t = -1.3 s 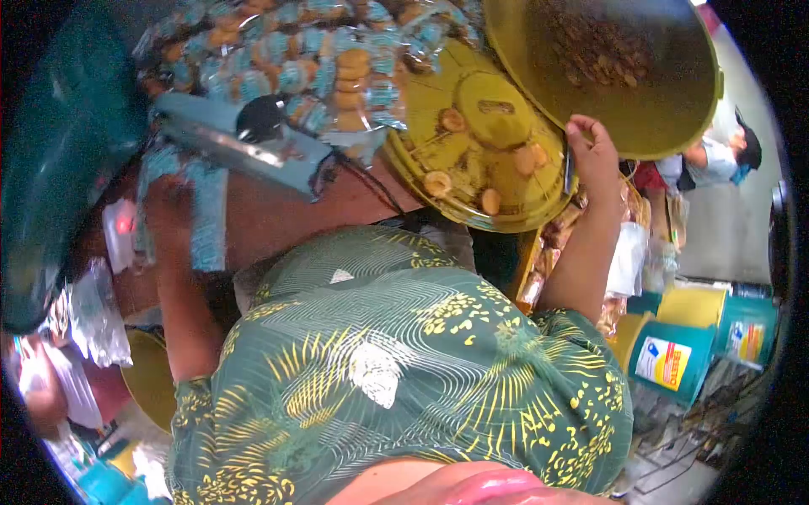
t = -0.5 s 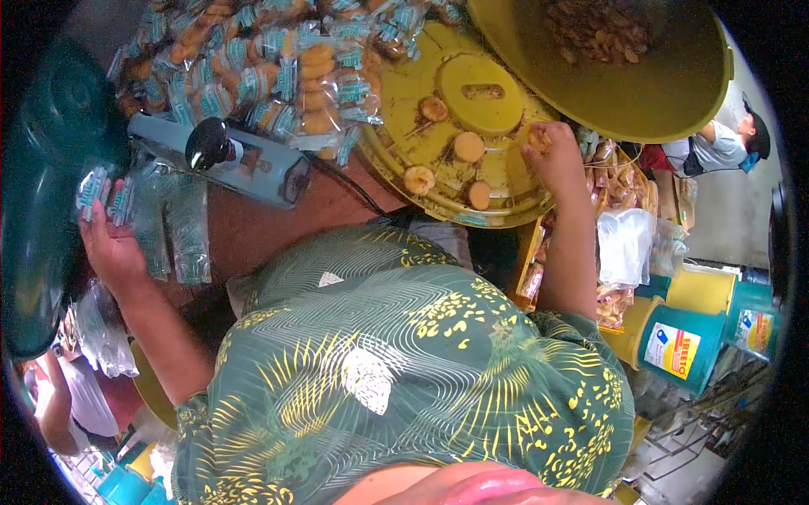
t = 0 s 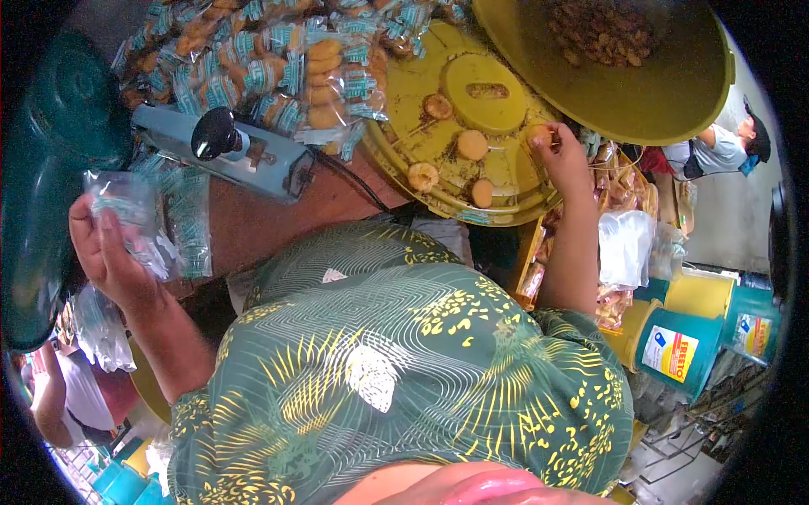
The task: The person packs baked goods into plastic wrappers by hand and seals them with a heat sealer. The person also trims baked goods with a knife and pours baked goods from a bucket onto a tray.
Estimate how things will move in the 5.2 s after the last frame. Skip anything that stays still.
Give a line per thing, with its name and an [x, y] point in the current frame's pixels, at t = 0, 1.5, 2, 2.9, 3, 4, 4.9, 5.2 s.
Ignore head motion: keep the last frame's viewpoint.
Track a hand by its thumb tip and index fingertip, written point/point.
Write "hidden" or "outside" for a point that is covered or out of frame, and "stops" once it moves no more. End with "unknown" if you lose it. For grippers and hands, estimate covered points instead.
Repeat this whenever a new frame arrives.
clear wrapper with teal print: [130, 225] [367, 208] [371, 203] [361, 203] [368, 201] [348, 185] [351, 175] [357, 177]
round golden biscuit: [541, 135] [385, 159] [383, 158] [364, 199] [369, 202] [352, 187] [356, 175] [363, 177]
left hand: [96, 206]/[100, 196] [388, 215]/[388, 164] [390, 205]/[385, 155] [390, 215]/[378, 153] [390, 233]/[392, 176] [371, 212]/[365, 165] [372, 208]/[369, 162] [373, 209]/[371, 161]
right hand: [535, 137]/[548, 129] [392, 157]/[393, 139] [393, 151]/[397, 141] [372, 166]/[379, 154] [377, 169]/[381, 155] [478, 58]/[496, 26] [553, 17]/[569, 10] [502, 72]/[512, 45]

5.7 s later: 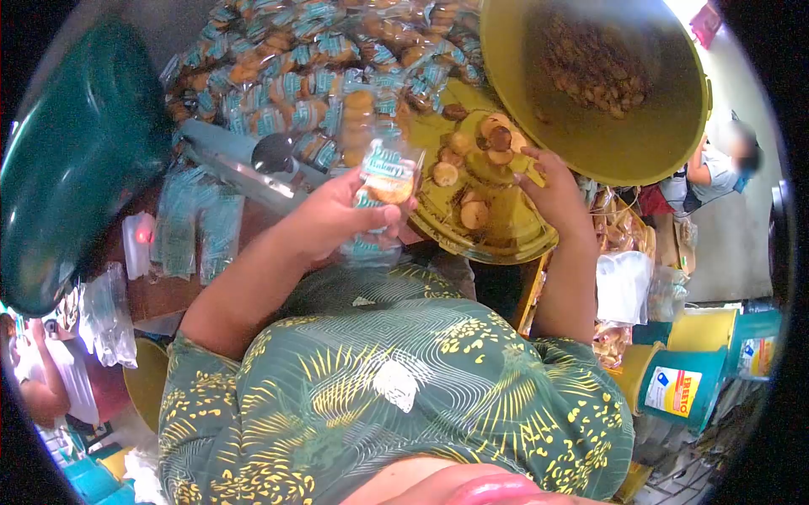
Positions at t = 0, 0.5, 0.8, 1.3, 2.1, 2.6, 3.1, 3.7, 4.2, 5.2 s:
clear wrapper with teal print: [383, 196] [390, 210] [399, 216] [409, 228] [398, 214] [410, 228] [404, 221] [413, 226] [387, 207] [406, 276]
round golden biscuit: [389, 188] [393, 208] [403, 211] [405, 235] [392, 222] [396, 235] [390, 230] [394, 236] hidden hidden
round golden biscuit: [474, 215] [467, 216] [468, 214] [404, 199] [394, 205] [405, 226] [394, 214] [387, 227] hidden hidden
round golden biscuit: [460, 143] [460, 143] [460, 143] [460, 143] [459, 142] [421, 200] [410, 205] [414, 216] hidden hidden
round golden biscuit: [499, 155] [499, 155] [499, 155] [499, 155] [499, 155] [499, 155] [496, 153] [463, 155] [388, 174] hidden
left hand: [396, 211]/[404, 179] [404, 231]/[408, 190] [412, 235]/[417, 198] [415, 259]/[425, 216] [408, 245]/[411, 210] [415, 259]/[417, 214] [409, 254]/[415, 216] [411, 265]/[421, 212] [395, 244]/[396, 188] [247, 202]/[316, 191]
right hand: [518, 177]/[526, 153] [480, 215]/[476, 191] [474, 228]/[477, 204] [438, 202]/[429, 188] [469, 156]/[462, 138] [427, 189]/[424, 186] [487, 152]/[496, 151] [469, 159]/[466, 144] [393, 179]/[402, 167] [347, 186]/[372, 88]

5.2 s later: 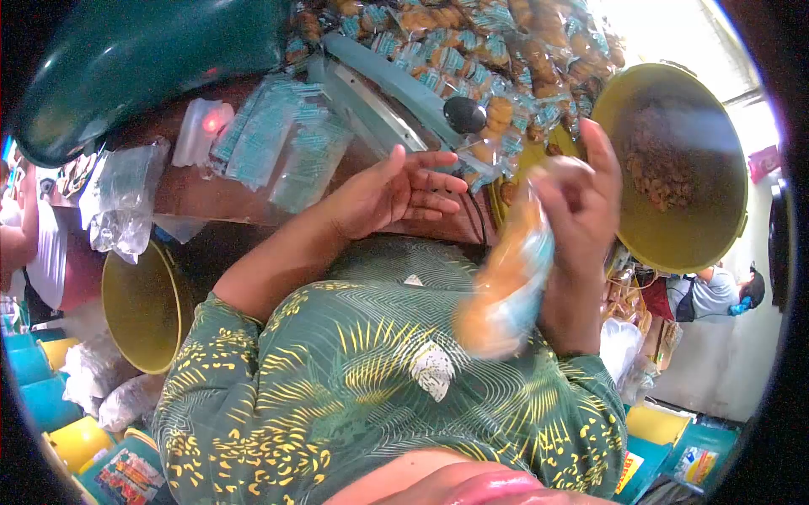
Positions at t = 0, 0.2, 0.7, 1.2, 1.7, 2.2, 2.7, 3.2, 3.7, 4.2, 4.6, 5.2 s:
clear wrapper with teal print: [508, 271] [436, 192] [378, 148] [363, 151] [362, 153] [377, 150] [436, 32] [463, 54] [483, 72] stops
blue heat sealer arm with black knob: [407, 86] [407, 86] [398, 83] [381, 91] [382, 93] [396, 87] [411, 98] stops
stuck-together browned biscuits: hidden hidden hidden hidden hidden hidden hidden [584, 187] [584, 192] [594, 199] [583, 223] [592, 211]
left hand: [399, 141]/[456, 164] [412, 189]/[430, 167] [360, 155]/[364, 132] [348, 146]/[356, 125] [361, 126]/[362, 119] [371, 179]/[362, 132] [373, 218]/[369, 163] [394, 216]/[401, 178] [437, 232]/[445, 202] [508, 227]/[518, 206] [553, 215]/[552, 200] [547, 219]/[559, 216]
right hand: [533, 179]/[580, 120] [462, 164]/[482, 117] [443, 70]/[439, 51] [442, 119]/[425, 92] [441, 123]/[421, 106] [480, 118]/[480, 97] [592, 50]/[590, 56] [570, 192]/[582, 182] [561, 196]/[578, 188] [566, 213]/[585, 198] [554, 242]/[572, 212] [565, 228]/[577, 219]

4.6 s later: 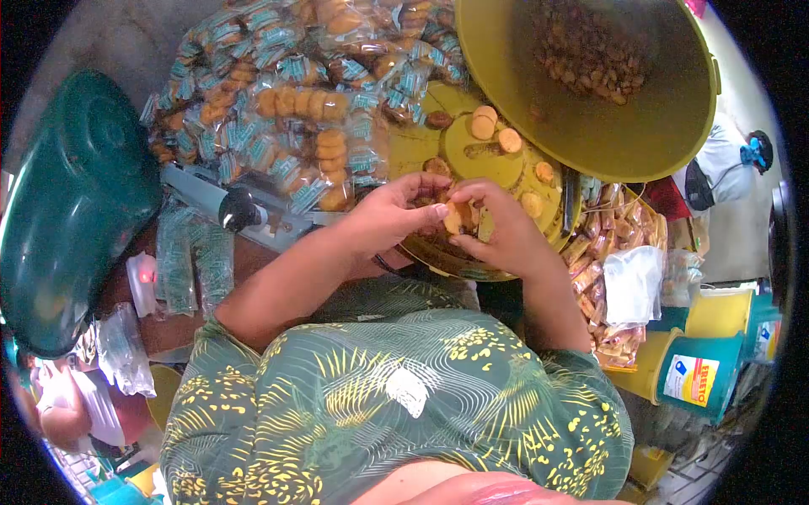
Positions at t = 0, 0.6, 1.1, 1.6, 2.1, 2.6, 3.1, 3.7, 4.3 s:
black-handled knife: [569, 199] [569, 199] [569, 199] [569, 199] [570, 192] [571, 186] [555, 228] [493, 244] [490, 248]
stuck-together browned biscuits: [458, 216] [447, 207] [441, 205] [437, 199] [429, 193] [423, 197] [409, 192] [403, 197] [405, 197]
left hand: [442, 210]/[445, 186] [426, 225]/[428, 220] [430, 225]/[418, 180] [427, 218]/[418, 180] [413, 200]/[413, 169] [409, 204]/[412, 172] [398, 197]/[399, 169] [400, 204]/[395, 169] [407, 208]/[401, 170]
right hand: [457, 240]/[459, 197] [463, 217]/[469, 202] [461, 215]/[472, 198] [457, 211]/[467, 200] [547, 185]/[556, 174] [565, 198]/[581, 182] [572, 272]/[573, 239] [521, 282]/[516, 239] [522, 290]/[514, 246]

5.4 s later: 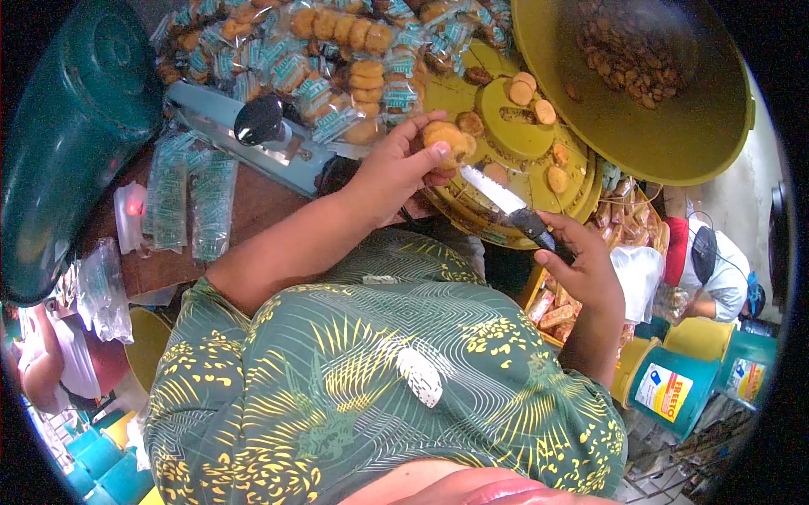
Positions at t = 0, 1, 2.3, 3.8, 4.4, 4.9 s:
black-handled knife: [518, 212] [501, 206] [552, 186] [504, 181] [491, 190] [504, 188]
stuck-together browned biscuits: [449, 144] [451, 150] [454, 156] [438, 164] [433, 163] [435, 158]
left hand: [444, 147]/[445, 120] [439, 145]/[451, 132] [447, 172]/[460, 130] [429, 137]/[459, 153] [428, 138]/[457, 147] [423, 136]/[451, 136]
right hand: [538, 257]/[538, 215] [523, 243]/[526, 205] [534, 216]/[544, 179] [505, 205]/[511, 170] [497, 212]/[501, 177] [507, 210]/[512, 175]

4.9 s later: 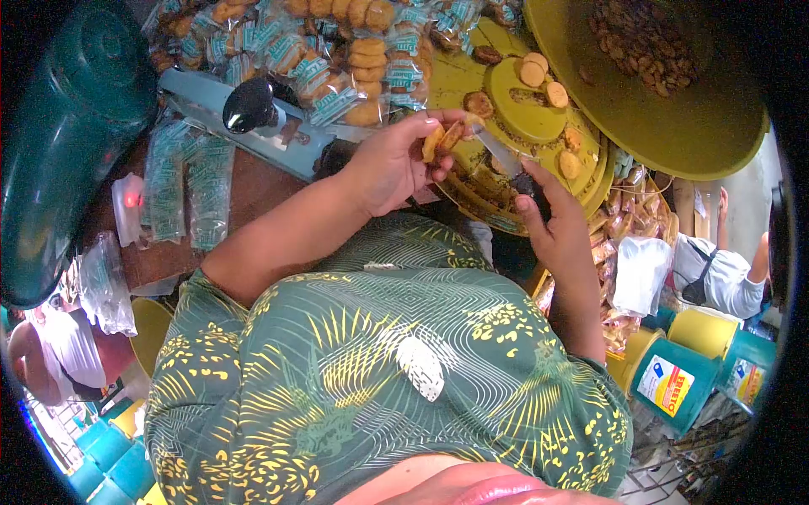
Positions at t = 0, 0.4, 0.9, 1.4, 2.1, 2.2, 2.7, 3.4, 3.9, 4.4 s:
black-handled knife: [516, 174] [512, 181] [522, 192] [512, 182] [501, 182] [500, 180] [516, 183] [504, 174] [504, 182] [509, 187]
left hand: [428, 117]/[459, 118] [445, 144]/[460, 111] [451, 158]/[467, 122] [450, 157]/[470, 126] [453, 160]/[469, 133] [455, 160]/[471, 133] [428, 111]/[464, 117] [426, 110]/[461, 116] [436, 120]/[460, 116] [443, 131]/[458, 113]
right hand: [518, 197]/[524, 161] [516, 207]/[518, 169] [534, 216]/[532, 180] [536, 195]/[503, 187] [524, 186]/[493, 182] [523, 185]/[490, 181] [516, 191]/[510, 163] [509, 199]/[516, 161] [512, 204]/[512, 172] [516, 210]/[520, 175]

